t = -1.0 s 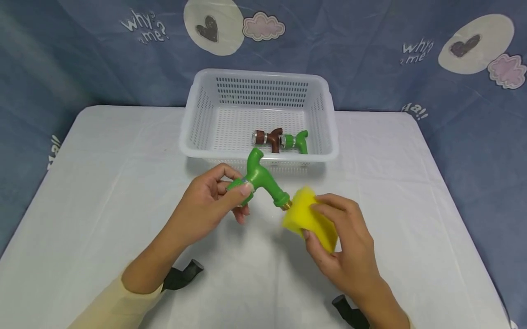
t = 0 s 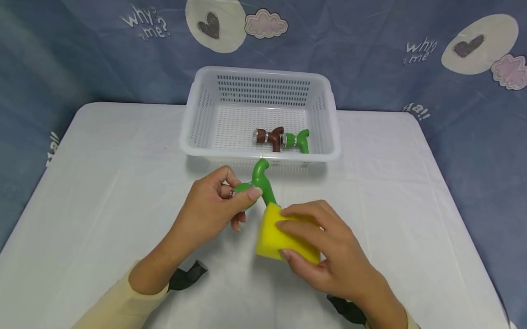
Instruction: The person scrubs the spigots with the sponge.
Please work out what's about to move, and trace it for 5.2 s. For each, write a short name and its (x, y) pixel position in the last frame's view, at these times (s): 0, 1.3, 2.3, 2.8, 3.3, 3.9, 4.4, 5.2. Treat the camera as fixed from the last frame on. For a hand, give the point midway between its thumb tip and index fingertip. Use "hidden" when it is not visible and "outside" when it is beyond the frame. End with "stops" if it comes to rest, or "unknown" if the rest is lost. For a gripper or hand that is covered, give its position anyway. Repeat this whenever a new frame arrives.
green plastic spigot: (260, 184) (266, 186) (262, 184) (273, 193) (266, 187) (265, 182) (264, 179) (274, 191)
yellow sponge: (286, 235) (300, 215) (313, 216) (309, 211) (321, 216) (303, 238) (311, 225) (311, 216)
right hand: (269, 239) (287, 214) (298, 213) (296, 208) (306, 214) (289, 239) (299, 224) (297, 218)

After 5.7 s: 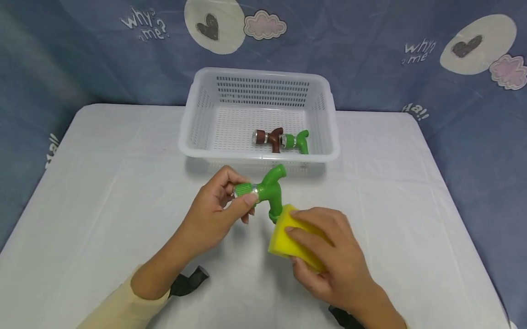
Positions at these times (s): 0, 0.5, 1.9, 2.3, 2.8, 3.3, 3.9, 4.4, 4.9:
green plastic spigot: (269, 190) (267, 204) (272, 238) (270, 238) (266, 234) (262, 231) (262, 230) (260, 235) (257, 240)
yellow sponge: (296, 237) (305, 224) (328, 210) (325, 211) (295, 250) (326, 220) (304, 228) (330, 214) (331, 215)
left hand: (245, 193) (249, 201) (251, 235) (248, 235) (248, 227) (239, 221) (242, 221) (239, 226) (235, 231)
right hand: (284, 238) (291, 229) (306, 217) (308, 217) (285, 256) (308, 233) (297, 235) (317, 219) (317, 219)

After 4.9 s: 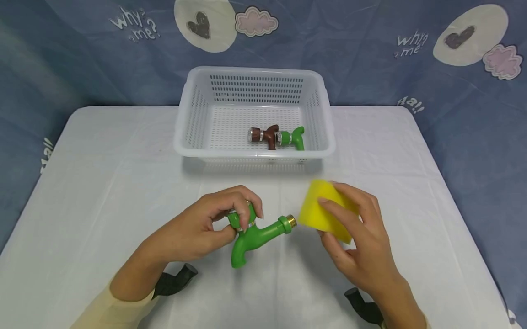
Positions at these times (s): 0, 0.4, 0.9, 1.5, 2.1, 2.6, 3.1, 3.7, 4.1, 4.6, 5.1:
green plastic spigot: (253, 238) (251, 241) (249, 242) (248, 237) (245, 224) (240, 222) (260, 204) (266, 205) (248, 180) (226, 130) (235, 128)
yellow sponge: (326, 210) (320, 209) (314, 213) (317, 235) (300, 236) (290, 241) (295, 228) (291, 225) (297, 240) (320, 232) (325, 235)
left hand: (231, 229) (230, 232) (230, 234) (226, 228) (224, 218) (221, 213) (242, 203) (249, 206) (229, 184) (211, 122) (225, 122)
right hand: (312, 214) (304, 215) (297, 220) (300, 236) (294, 235) (282, 244) (289, 232) (284, 226) (287, 242) (312, 232) (316, 235)

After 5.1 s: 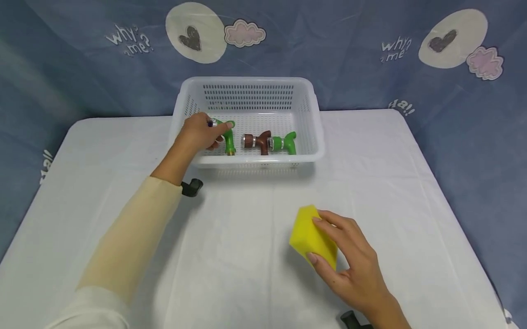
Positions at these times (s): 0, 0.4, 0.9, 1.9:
yellow sponge: (313, 237) (314, 236) (314, 237) (351, 213)
left hand: (217, 130) (212, 138) (212, 142) (199, 146)
right hand: (304, 237) (305, 237) (306, 236) (343, 214)

